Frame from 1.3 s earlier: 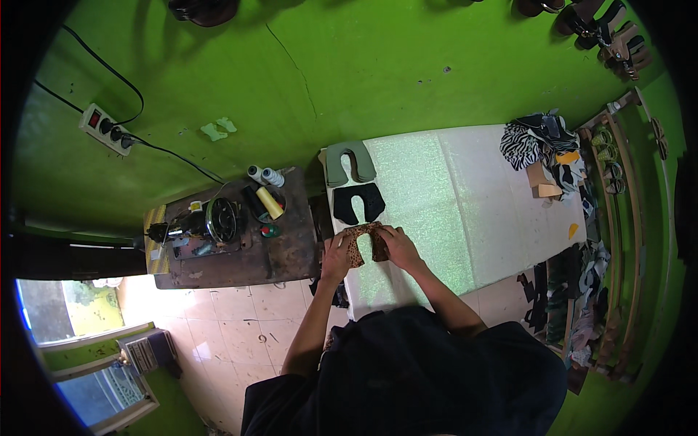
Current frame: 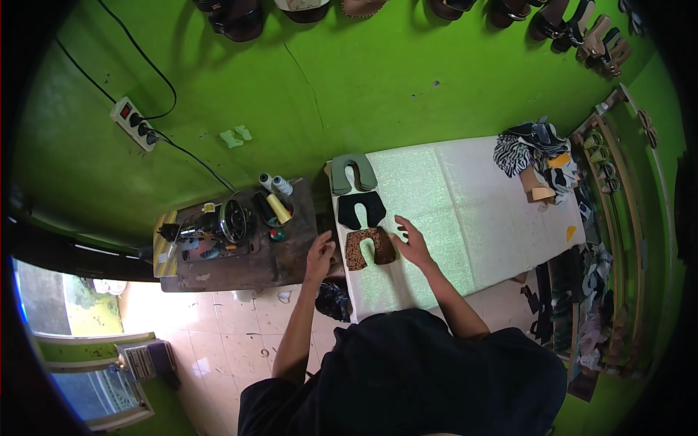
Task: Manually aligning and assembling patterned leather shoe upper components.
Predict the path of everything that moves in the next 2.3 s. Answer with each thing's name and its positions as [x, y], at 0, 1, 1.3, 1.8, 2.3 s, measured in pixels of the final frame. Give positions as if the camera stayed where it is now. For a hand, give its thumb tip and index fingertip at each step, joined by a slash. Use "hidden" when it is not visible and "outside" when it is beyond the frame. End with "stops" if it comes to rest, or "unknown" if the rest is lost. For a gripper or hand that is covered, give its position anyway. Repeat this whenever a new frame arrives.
left hand: [335, 244]/[334, 233] [468, 251]/[469, 243] [527, 261]/[524, 253] [550, 232]/[547, 227] [554, 193]/[550, 191]
right hand: [394, 236]/[399, 217] [507, 271]/[510, 257] [543, 280]/[546, 268] [564, 256]/[566, 247] [574, 217]/[575, 210]

